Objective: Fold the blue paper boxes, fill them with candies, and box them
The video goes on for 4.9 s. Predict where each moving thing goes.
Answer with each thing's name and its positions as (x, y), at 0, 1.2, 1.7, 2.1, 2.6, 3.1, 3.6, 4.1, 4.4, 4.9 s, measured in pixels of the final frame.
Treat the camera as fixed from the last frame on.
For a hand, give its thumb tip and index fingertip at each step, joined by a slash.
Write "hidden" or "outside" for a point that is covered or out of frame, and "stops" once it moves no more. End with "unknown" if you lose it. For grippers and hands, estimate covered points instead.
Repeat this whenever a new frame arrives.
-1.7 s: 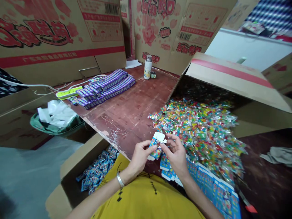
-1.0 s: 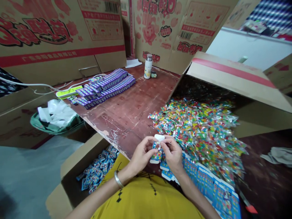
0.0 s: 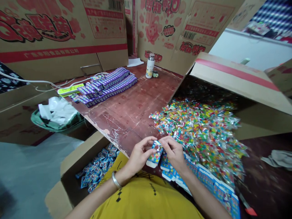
small blue paper box: (155, 155) (148, 140) (152, 140) (154, 137) (157, 147) (157, 146) (126, 151) hidden hidden hidden
small blue paper box: hidden (168, 160) (168, 160) (168, 160) (168, 160) (168, 160) (168, 160) (166, 152) (167, 148) (165, 152)
clear packet of colorful candies: hidden (166, 125) (155, 130) hidden hidden hidden hidden hidden hidden hidden
left hand: (156, 151)/(157, 140) (148, 146)/(149, 140) (153, 145)/(152, 133) (155, 144)/(153, 129) (158, 147)/(153, 135) (156, 150)/(156, 133) (127, 153)/(134, 148) (158, 156)/(156, 143) (168, 155)/(166, 138) (162, 149)/(165, 148)
right hand: (163, 142)/(161, 147) (167, 126)/(166, 126) (157, 134)/(153, 135) (160, 135)/(157, 130) (160, 136)/(162, 134) (160, 136)/(161, 139) (171, 145)/(172, 141) (169, 140)/(174, 143) (173, 140)/(169, 140) (168, 145)/(170, 142)

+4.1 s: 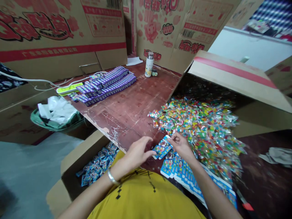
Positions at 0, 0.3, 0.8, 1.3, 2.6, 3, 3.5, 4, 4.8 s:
small blue paper box: (162, 147) (162, 142) (159, 145) (158, 149) (150, 145) (139, 136) (142, 137) (143, 137) (154, 145)
clear packet of colorful candies: hidden hidden hidden hidden (156, 124) (154, 124) (155, 132) hidden hidden
left hand: (156, 153)/(155, 141) (166, 152)/(164, 136) (160, 146)/(163, 145) (160, 149)/(161, 138) (152, 144)/(149, 140) (140, 139)/(138, 132) (142, 142)/(145, 136) (152, 143)/(148, 126) (155, 146)/(152, 135)
right hand: (168, 138)/(172, 141) (171, 138)/(167, 137) (166, 143)/(168, 139) (163, 142)/(164, 139) (161, 136)/(160, 133) (154, 127)/(154, 126) (158, 129)/(158, 132) (161, 129)/(157, 127) (157, 136)/(160, 135)

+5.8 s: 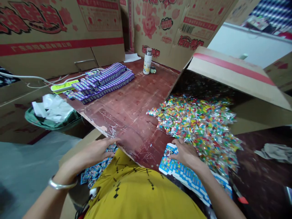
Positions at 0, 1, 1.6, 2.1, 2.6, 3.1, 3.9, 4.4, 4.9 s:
small blue paper box: (167, 159) (156, 142) (153, 142) (156, 139) (155, 146) (151, 147) (150, 146) (146, 135) (151, 138)
right hand: (171, 155)/(174, 145) (173, 141)/(171, 132) (160, 146)/(159, 135) (160, 139)/(163, 131) (160, 138)/(160, 139) (155, 137)/(157, 136) (160, 128)/(159, 122) (164, 122)/(163, 119) (155, 130)/(152, 129)

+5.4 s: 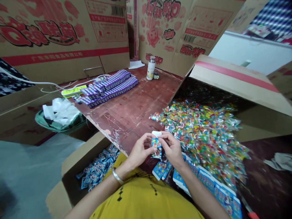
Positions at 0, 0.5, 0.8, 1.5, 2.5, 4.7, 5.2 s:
small blue paper box: (156, 146) (156, 148) (157, 149) (119, 151) hidden hidden hidden
small blue paper box: (160, 169) (160, 169) (160, 169) (161, 164) (145, 160) hidden hidden
left hand: (158, 150)/(156, 139) (158, 150)/(154, 138) (157, 152)/(156, 136) (126, 153)/(131, 145) (159, 158)/(164, 152) unknown
right hand: (160, 139)/(160, 138) (158, 139)/(160, 139) (159, 136)/(161, 141) (166, 161)/(172, 154) (161, 160)/(160, 145) unknown

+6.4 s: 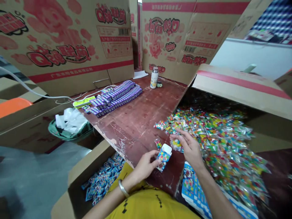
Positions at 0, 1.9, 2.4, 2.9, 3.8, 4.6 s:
row of flat blue box blanks: (208, 198) (208, 198) (208, 198) (208, 198) (208, 198) (222, 200)

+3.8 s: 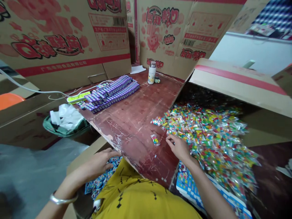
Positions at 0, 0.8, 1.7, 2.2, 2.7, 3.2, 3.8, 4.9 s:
small blue paper box: (183, 177) (183, 177) (183, 177) (183, 177) (166, 162) (166, 153) (159, 160) (157, 162)
row of flat blue box blanks: (210, 194) (215, 191) (201, 189) stops
left hand: (112, 164)/(122, 157) (200, 211)/(217, 199) (159, 175)/(165, 172) (161, 173)/(163, 172) (162, 174)/(163, 171) (168, 162)/(168, 146) (162, 163)/(168, 155) (157, 156)/(155, 147)
right hand: (168, 140)/(167, 141) outside/(252, 215) (168, 150)/(167, 146) (171, 148)/(170, 145) (171, 150)/(170, 151) (176, 145)/(172, 150) (164, 165)/(165, 163) (160, 153)/(161, 152)

